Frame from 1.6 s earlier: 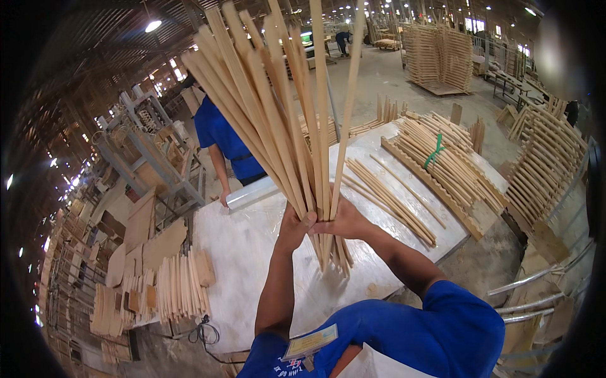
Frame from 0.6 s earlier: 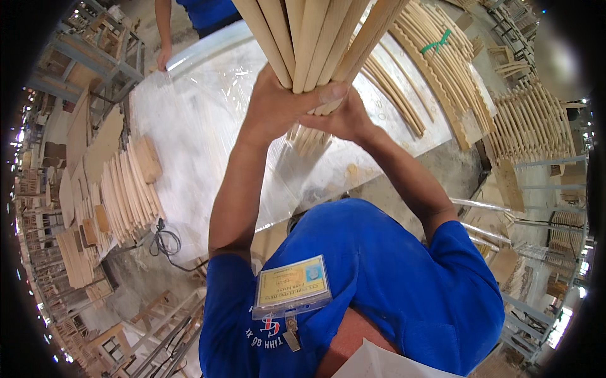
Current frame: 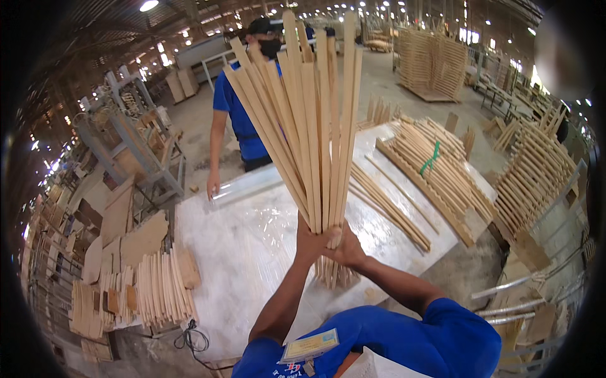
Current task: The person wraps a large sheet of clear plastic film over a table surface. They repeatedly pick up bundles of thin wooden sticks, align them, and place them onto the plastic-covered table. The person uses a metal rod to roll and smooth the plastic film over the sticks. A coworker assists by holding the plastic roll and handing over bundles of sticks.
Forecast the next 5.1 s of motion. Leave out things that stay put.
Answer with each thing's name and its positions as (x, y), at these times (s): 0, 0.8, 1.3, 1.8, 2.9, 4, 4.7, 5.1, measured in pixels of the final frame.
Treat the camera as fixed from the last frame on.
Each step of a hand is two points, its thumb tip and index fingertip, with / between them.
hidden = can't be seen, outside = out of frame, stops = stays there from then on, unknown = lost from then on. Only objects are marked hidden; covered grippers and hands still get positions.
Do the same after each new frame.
large bundle of wooden sticks: (317, 184) (287, 203) (298, 205) (346, 243) (340, 241) (345, 244) stops
small bundle of wooden sticks: (388, 206) (388, 206) (388, 206) (388, 206) (388, 206) (399, 203) stops
left hand: (338, 226)/(319, 206) (325, 253)/(331, 226) (322, 229)/(332, 215) (343, 230)/(336, 235) (336, 245)/(307, 244) (328, 246)/(309, 245) (331, 241)/(327, 246) (327, 243)/(321, 247)
right hand: (318, 249)/(332, 216) (318, 255)/(341, 231) (326, 258)/(343, 219) (347, 262)/(355, 239) (341, 274)/(340, 241) (404, 226)/(407, 223) (407, 227)/(407, 228) (408, 227)/(407, 229)

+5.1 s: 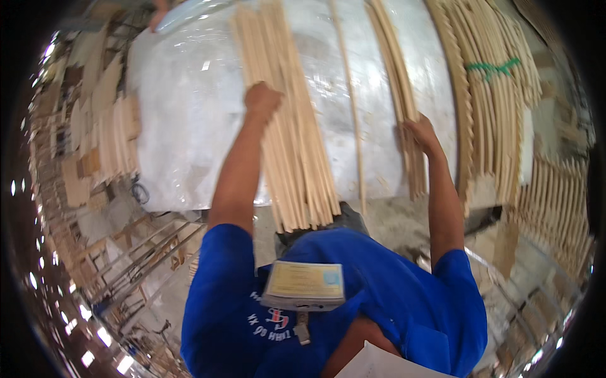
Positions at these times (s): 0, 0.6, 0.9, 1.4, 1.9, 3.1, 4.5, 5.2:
large bundle of wooden sticks: (287, 118) (287, 118) (287, 118) (287, 118) (287, 118) (278, 99) outside (39, 102)
small bundle of wooden sticks: (402, 94) (393, 126) (391, 145) (389, 123) (418, 91) stops
left hand: (274, 95)/(268, 97) (375, 71)/(375, 71) (377, 68)/(385, 73) (377, 84)/(384, 86) (314, 123)/(314, 127) (286, 95)/(282, 99) (249, 59)/(248, 24) (60, 97)/(111, 11)
right hand: (403, 121)/(402, 120) (384, 147)/(375, 146) (386, 147)/(374, 146) (384, 147)/(375, 143) (421, 126)/(430, 121) (283, 121)/(307, 111) (228, 97)/(264, 45) (116, 142)/(130, 6)

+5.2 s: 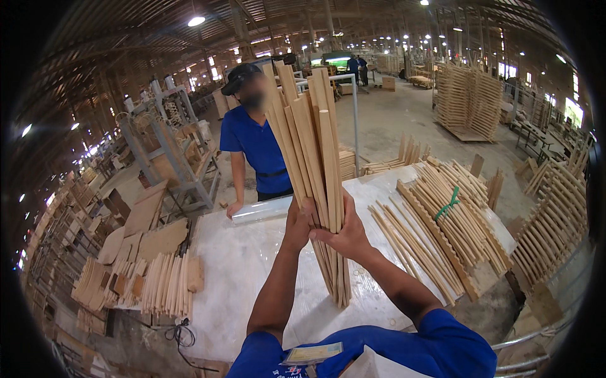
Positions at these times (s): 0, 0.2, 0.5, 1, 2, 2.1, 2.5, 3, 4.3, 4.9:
large bundle of wooden sticks: (320, 189) (322, 188) (322, 186) (325, 191) (334, 200) (334, 200) (331, 203) (338, 197) (303, 202) (304, 205)
left hand: (303, 197)/(313, 184) (305, 198)/(313, 181) (314, 202)/(319, 185) (317, 208)/(318, 185) (345, 214)/(333, 189) (345, 214)/(329, 187) (327, 224)/(325, 189) (343, 218)/(334, 190) (311, 225)/(314, 191) (301, 169)/(310, 140)
right hand: (312, 232)/(336, 188) (319, 221)/(336, 188) (322, 212)/(343, 179) (304, 162)/(336, 113) (326, 131)/(337, 104) (320, 133)/(334, 105) (333, 139)/(336, 110) (338, 130)/(345, 117) (293, 134)/(301, 115) (319, 139)/(335, 98)

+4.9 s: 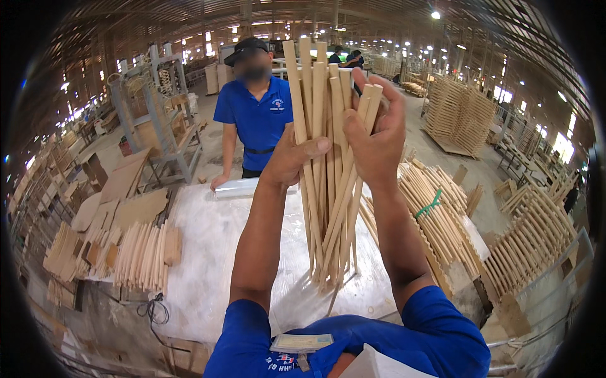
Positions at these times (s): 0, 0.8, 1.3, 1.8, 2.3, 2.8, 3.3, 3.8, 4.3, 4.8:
large bundle of wooden sticks: (318, 175) (313, 171) (310, 177) (273, 212) (285, 241) (285, 247) (289, 245) (314, 217) (337, 183) (307, 160)
handful of wooden sticks: (350, 180) (341, 180) (313, 181) (332, 195) (427, 221) (429, 233) (391, 244) hidden hidden hidden
left hand: (325, 138)/(330, 115) (303, 141)/(305, 122) (288, 157)/(274, 117) (212, 179)/(204, 150) (190, 215)/(176, 177) (194, 198)/(182, 167) (209, 194)/(190, 163) (267, 149)/(246, 126) (295, 166)/(264, 124) (305, 189)/(302, 179)
right hand: (349, 113)/(370, 80) (329, 187)/(338, 185) (309, 195)/(317, 185) (321, 244)/(325, 241) (444, 190)/(438, 195) (417, 203)/(418, 206) (392, 242)/(399, 236) (331, 255)/(330, 210) (295, 252)/(302, 227) (296, 215)/(305, 202)

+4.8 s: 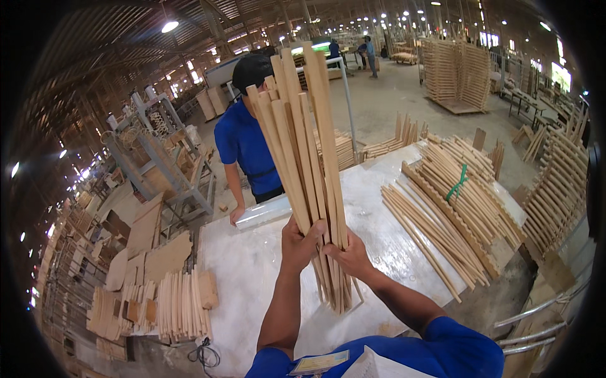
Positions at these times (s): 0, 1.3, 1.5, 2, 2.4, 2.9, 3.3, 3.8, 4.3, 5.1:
large bundle of wooden sticks: (314, 198) (280, 288) (276, 301) (277, 314) (267, 311) (279, 299) (279, 312) stops
small bundle of wooden sticks: (434, 234) (434, 234) (434, 234) (434, 234) (434, 234) (434, 234) (425, 234) (426, 233) (440, 242) (415, 176)
left hand: (322, 221)/(317, 208) (281, 300)/(280, 303) (274, 302)/(272, 305) (291, 312)/(261, 305) (289, 318)/(258, 305) (291, 298)/(274, 293) (417, 277)/(413, 279) (437, 257)/(438, 253) (434, 232)/(445, 239) (429, 218)/(419, 212)
right hand: (320, 248)/(326, 228) (276, 329)/(279, 326) (269, 329)/(278, 332) (293, 336)/(299, 326) (330, 338)/(336, 335) (456, 256)/(468, 247) (450, 262)/(467, 247) (438, 280)/(448, 264) (458, 288)/(460, 275) (424, 206)/(414, 182)

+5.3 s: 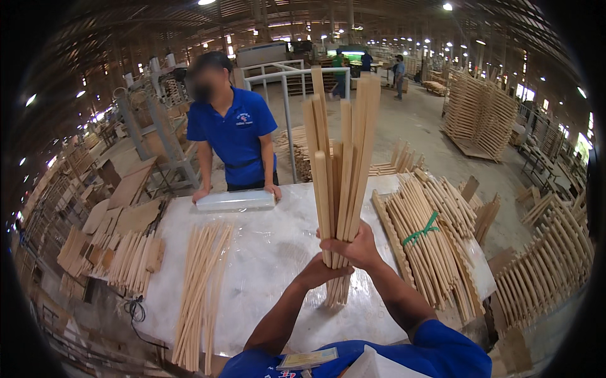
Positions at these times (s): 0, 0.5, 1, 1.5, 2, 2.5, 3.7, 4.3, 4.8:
small bundle of wooden sticks: (341, 198) (353, 214) (340, 266) (319, 289) (324, 291) (328, 291) (328, 294) stops
left hand: (351, 270)/(349, 257) (354, 287)/(343, 267) (330, 315)/(326, 308) (323, 307)/(327, 311) (320, 312)/(322, 315) (320, 312)/(323, 315) (322, 313)/(325, 317) (327, 313)/(328, 317) (334, 314)/(333, 316)
right hand: (321, 245)/(325, 228) (328, 255)/(331, 249) (340, 242)/(336, 243) (317, 298)/(323, 306) (332, 306)/(329, 309) (331, 307)/(330, 310) (330, 308)/(328, 311) (331, 307)/(331, 310) (325, 305)/(327, 309)

